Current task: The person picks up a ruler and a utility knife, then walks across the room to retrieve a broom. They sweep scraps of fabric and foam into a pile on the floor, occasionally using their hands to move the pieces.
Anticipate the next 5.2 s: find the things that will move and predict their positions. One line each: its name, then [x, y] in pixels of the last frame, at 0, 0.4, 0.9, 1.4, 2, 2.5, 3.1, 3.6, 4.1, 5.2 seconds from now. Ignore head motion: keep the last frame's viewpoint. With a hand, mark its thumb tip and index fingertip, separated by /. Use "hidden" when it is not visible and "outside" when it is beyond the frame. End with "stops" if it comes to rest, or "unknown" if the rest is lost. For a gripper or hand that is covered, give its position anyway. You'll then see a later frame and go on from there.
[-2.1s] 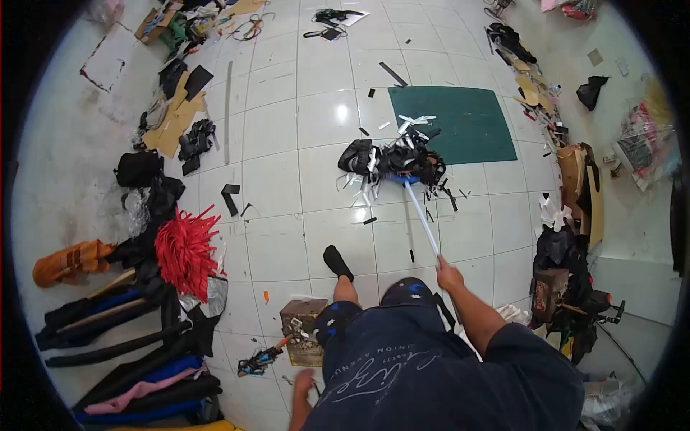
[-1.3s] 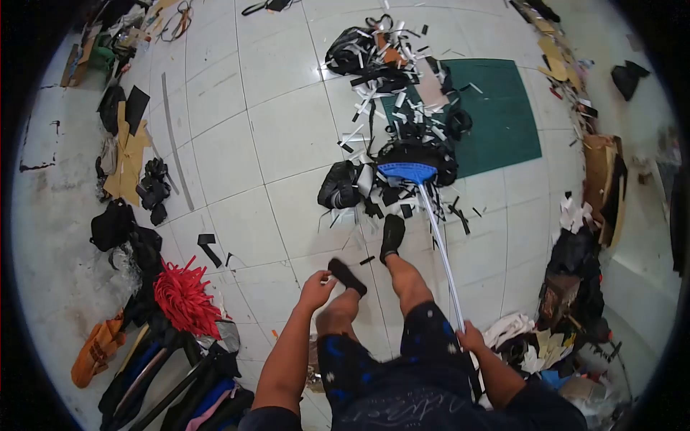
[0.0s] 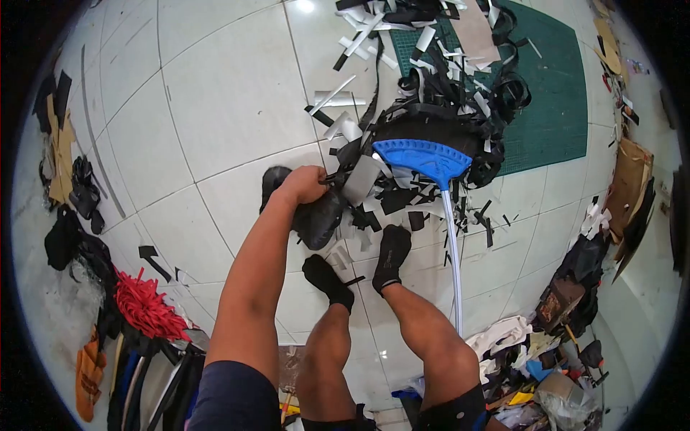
blue broom with white handle: [451, 232] [473, 232] [506, 291] [484, 357] [446, 348] [390, 378] outside [391, 424] [422, 424] outside
large dark metal scissors: [331, 179] [258, 230] [285, 407] [291, 408] [291, 397] [291, 397] [291, 397] [291, 397] [291, 397] hidden
pile of black and white scraps: [426, 97] [426, 97] [426, 97] [426, 97] [426, 97] [449, 147] outside outside [448, 87] [448, 87]
glossy black bundle of material: [307, 210] [307, 210] [307, 210] [307, 210] [276, 242] [179, 348] outside stops
left hand: [326, 191]/[318, 183] [271, 279]/[262, 279] [312, 411]/[305, 412] [314, 412]/[307, 412] [310, 399]/[303, 399] [306, 423]/[299, 419] outside outside outside outside
right hand: [466, 400]/[466, 406] [497, 397]/[496, 403] [543, 395]/[549, 399] [506, 421]/[514, 411] [479, 416]/[485, 412] [407, 390]/[412, 386] outside outside/[412, 422] outside outside

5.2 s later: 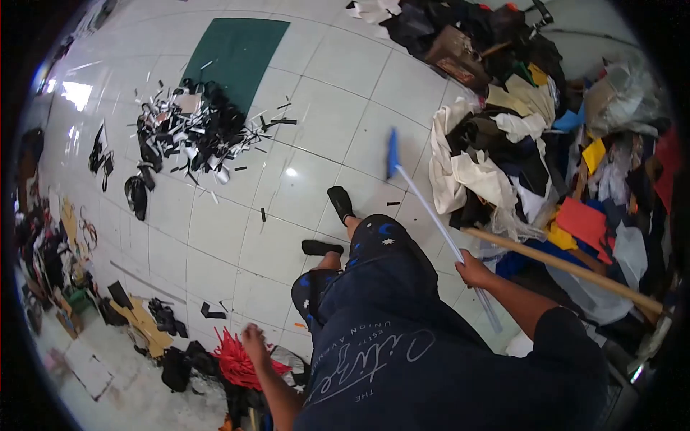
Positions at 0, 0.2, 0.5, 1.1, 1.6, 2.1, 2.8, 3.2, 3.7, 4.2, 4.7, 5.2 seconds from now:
blue broom with white handle: [433, 218] [441, 228] [386, 209] [347, 169] [378, 224] [339, 234] [353, 145] [261, 119] [434, 64] [457, 59] [371, 50] outside
pile of black and white scraps: [194, 129] [194, 129] [194, 129] [194, 129] [194, 129] [194, 129] [194, 129] [174, 93] [189, 129] stops
left hand: [252, 326]/[254, 325] [230, 287]/[229, 283] [247, 299]/[246, 298] [221, 304]/[223, 303] [212, 276]/[213, 275] [206, 300]/[208, 299] [228, 339]/[232, 340] [249, 299]/[253, 302] [270, 242]/[270, 246] [347, 185]/[342, 193] [347, 173]/[346, 182] [312, 182]/[313, 190]
right hand: [456, 264]/[459, 253] [442, 252]/[445, 252] [390, 235]/[390, 234] [351, 198]/[349, 192] [390, 270]/[392, 253] [339, 256]/[339, 255] [385, 170]/[389, 170] [298, 123]/[299, 122] [490, 100]/[482, 88] [491, 75]/[485, 76] [393, 59]/[385, 61] outside

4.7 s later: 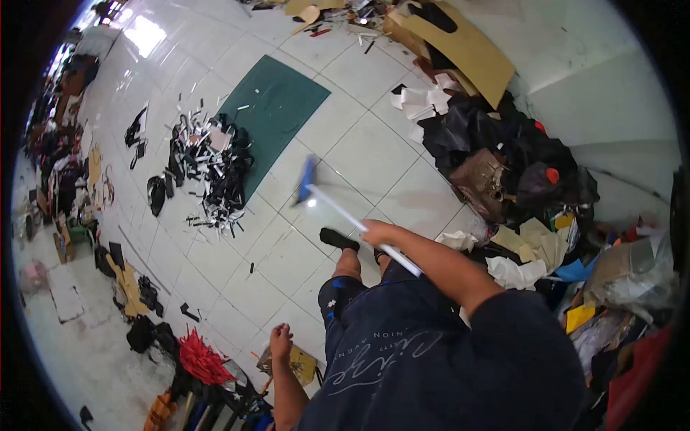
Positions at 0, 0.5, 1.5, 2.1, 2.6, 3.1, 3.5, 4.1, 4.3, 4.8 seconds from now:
blue broom with white handle: [350, 219] [349, 130] [320, 89] [236, 128] [238, 167] [218, 145] [203, 145] [247, 144] [212, 151] [235, 124]
pile of black and white scraps: [213, 164] [213, 164] [213, 164] [172, 167] [169, 183] [146, 186] [147, 177] [152, 176] [150, 174] [145, 171]
left hand: [286, 325]/[287, 326] [262, 319]/[265, 319] [284, 264]/[287, 270] [295, 301]/[300, 303] [319, 340]/[326, 341] [266, 308]/[272, 310] [245, 310]/[252, 313] [250, 293]/[258, 299] [219, 291]/[227, 296] [233, 294]/[241, 299]
right hand: [365, 239]/[362, 232] [374, 155]/[374, 137] [355, 84]/[355, 84] [263, 120]/[266, 119] [253, 164]/[255, 160] [238, 137]/[244, 133] [217, 149]/[220, 142] [270, 134]/[274, 127] [234, 150]/[233, 141] [258, 124]/[265, 119]

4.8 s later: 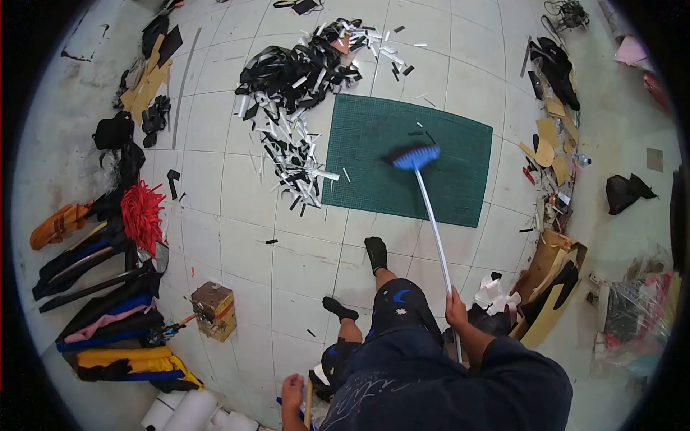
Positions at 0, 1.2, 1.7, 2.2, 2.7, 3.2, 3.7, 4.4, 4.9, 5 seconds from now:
blue broom with white handle: [436, 232] [332, 200] [342, 319] [260, 270] [271, 277] [234, 308] [215, 250] [212, 150] [224, 197] [230, 214]
pile of black and white scraps: [302, 86] [269, 119] [227, 167] [212, 158] [268, 101] [268, 101] [197, 144] [235, 79] [239, 43] [239, 43]
glossy black bundle of material: [266, 67] [266, 67] [266, 67] [266, 67] [266, 67] [266, 67] [266, 67] [221, 75] [225, 56] [225, 56]
left hand: [299, 378]/[297, 377] [274, 380]/[273, 376] [255, 403]/[257, 402] [192, 371]/[193, 367] [194, 363]/[195, 361] [145, 313]/[147, 311] [144, 313]/[146, 310] [135, 282]/[138, 283] [132, 262]/[134, 263] [132, 263]/[134, 264]
right hand: [450, 295]/[453, 286] [359, 232]/[364, 221] [363, 367]/[371, 357] [274, 306]/[283, 295] [279, 318]/[288, 309] [236, 349]/[245, 343] [217, 280]/[226, 274] [209, 168]/[215, 172] [215, 257]/[228, 249] [219, 270]/[233, 262]

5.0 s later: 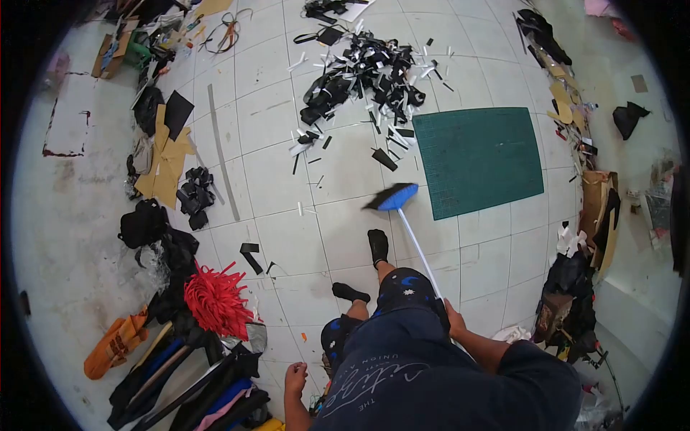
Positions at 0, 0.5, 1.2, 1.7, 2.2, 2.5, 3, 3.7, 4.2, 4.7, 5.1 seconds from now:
blue broom with white handle: [423, 256] [426, 154] [421, 183] [307, 282] [304, 271] [280, 155] [246, 320] [228, 301] [234, 268] [237, 321] [279, 370]
pile of black and white scraps: [367, 78] [364, 71] [370, 72] [370, 72] [370, 72] [343, 82] [333, 96] stops
bent black strip of fabric: [250, 254] [250, 254] [250, 254] [250, 254] [250, 254] [250, 254] [250, 254] [201, 321] [219, 286] hidden hidden
left hand: [304, 363]/[302, 363] [277, 337]/[274, 334] [266, 326]/[265, 321] [300, 367]/[301, 366] [303, 372]/[306, 370] [297, 351]/[301, 349] [306, 369]/[311, 369] [306, 380]/[312, 379] [278, 388]/[281, 386] [302, 384]/[307, 381] [352, 401]/[359, 399]
right hand: [442, 310]/[446, 297] [432, 187]/[436, 182] [428, 214]/[431, 208] [343, 307]/[336, 283] [322, 272]/[322, 267] [304, 162]/[301, 152] [253, 315]/[253, 308] [235, 307]/[235, 294] [242, 265]/[247, 263] [249, 325]/[249, 313] [286, 369]/[284, 365]

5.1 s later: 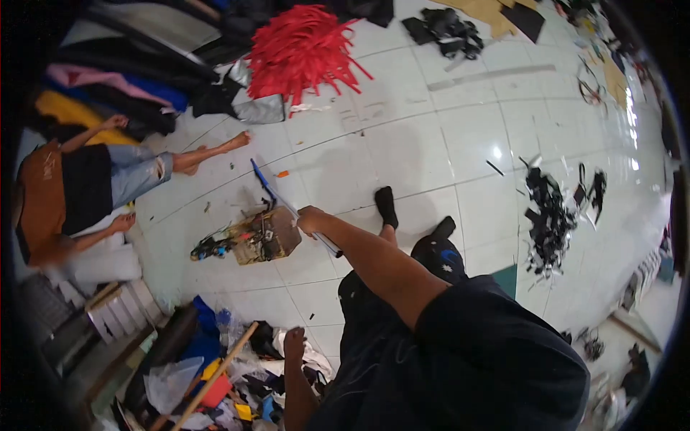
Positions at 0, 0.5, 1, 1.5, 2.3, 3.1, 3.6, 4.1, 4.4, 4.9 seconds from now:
blue broom with white handle: [291, 212] [550, 249] [529, 299] [583, 286] [588, 243] [598, 271] [588, 267] [554, 282] [595, 271] [543, 304]
pile of black and white scraps: [550, 219] [561, 232] [591, 263] [609, 266] [586, 238] [586, 238] [615, 266] [619, 263] [620, 258] [612, 259]
left hand: [302, 329]/[301, 328] [340, 257]/[338, 254] [467, 267]/[458, 260] [526, 216]/[518, 210] [562, 211]/[552, 203] [555, 235]/[547, 228] [477, 220]/[467, 220] [526, 204]/[516, 198] [559, 176]/[549, 168] [584, 194]/[576, 188]
right hand: [305, 229]/[302, 218] [538, 276]/[545, 267] [499, 335]/[506, 328] [568, 305]/[569, 301] [585, 263]/[583, 256] [589, 299]/[588, 288] [574, 277]/[578, 274] [519, 336]/[521, 330] [584, 283]/[586, 282] [526, 334]/[527, 331]

